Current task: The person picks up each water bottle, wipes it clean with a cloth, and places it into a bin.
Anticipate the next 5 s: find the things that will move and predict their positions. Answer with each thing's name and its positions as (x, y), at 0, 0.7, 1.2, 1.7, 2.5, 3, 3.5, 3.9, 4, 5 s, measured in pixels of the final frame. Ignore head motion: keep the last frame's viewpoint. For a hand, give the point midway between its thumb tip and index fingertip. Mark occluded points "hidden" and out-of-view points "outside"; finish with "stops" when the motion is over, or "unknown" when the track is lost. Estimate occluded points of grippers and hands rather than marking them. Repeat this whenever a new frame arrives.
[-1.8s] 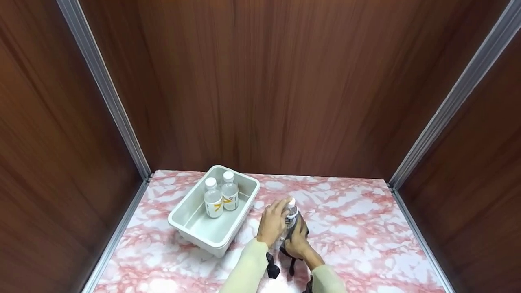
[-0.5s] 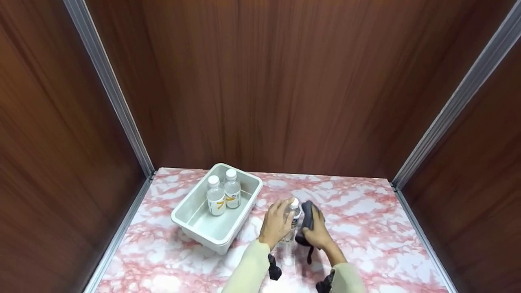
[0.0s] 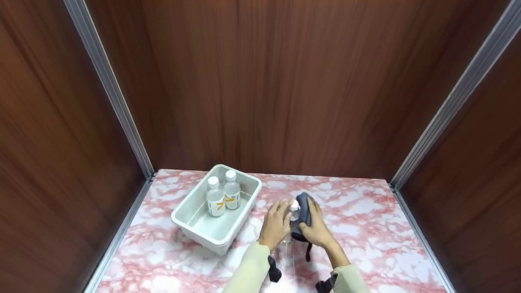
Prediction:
dark gray cloth: (302, 216) (301, 217) (300, 217) (300, 218) (300, 218) (300, 219) (300, 222) (299, 228) (299, 230) (299, 236)
right hand: (308, 208) (301, 210) (301, 211) (301, 211) (302, 213) (302, 214) (302, 217) (302, 222) (302, 223) (302, 229)

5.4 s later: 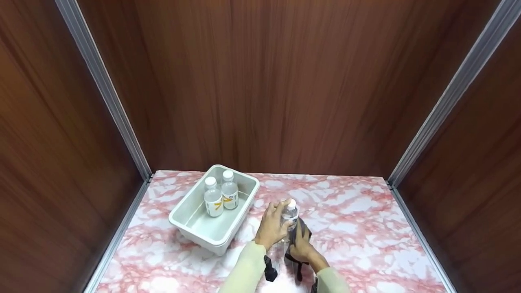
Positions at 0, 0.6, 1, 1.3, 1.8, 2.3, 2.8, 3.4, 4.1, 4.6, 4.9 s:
clear water bottle with white cap: (288, 220) (288, 220) (288, 219) (288, 220) (289, 219) (288, 220) (286, 219) (280, 206) (267, 189) (244, 184) (231, 187)
dark gray cloth: (298, 238) (300, 241) (303, 240) (307, 242) (308, 244) (308, 244) (309, 245) (312, 249) stops
left hand: (295, 208) (294, 208) (294, 208) (294, 208) (295, 208) (296, 208) (293, 207) (285, 195) (271, 178) (248, 173) (235, 176)
right hand: (300, 230) (300, 238) (302, 236) (307, 240) (309, 244) (305, 244) (304, 242) (295, 235) (262, 229) (234, 233) (225, 237)

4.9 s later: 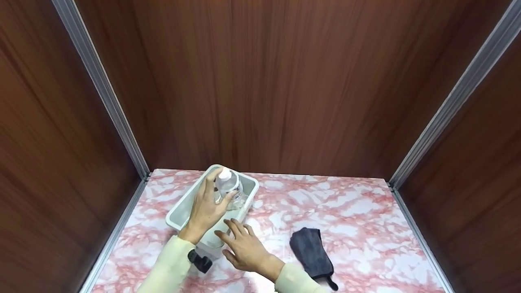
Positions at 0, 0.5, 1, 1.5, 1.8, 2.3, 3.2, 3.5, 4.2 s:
clear water bottle with white cap: (230, 189) (216, 192) (211, 197) (209, 201) (209, 203) (213, 203) (217, 202) stops
left hand: (234, 178) (220, 183) (217, 186) (215, 188) (216, 189) (219, 190) (223, 188) stops
right hand: (223, 239) (220, 245) (219, 248) (217, 251) (217, 253) (222, 251) stops

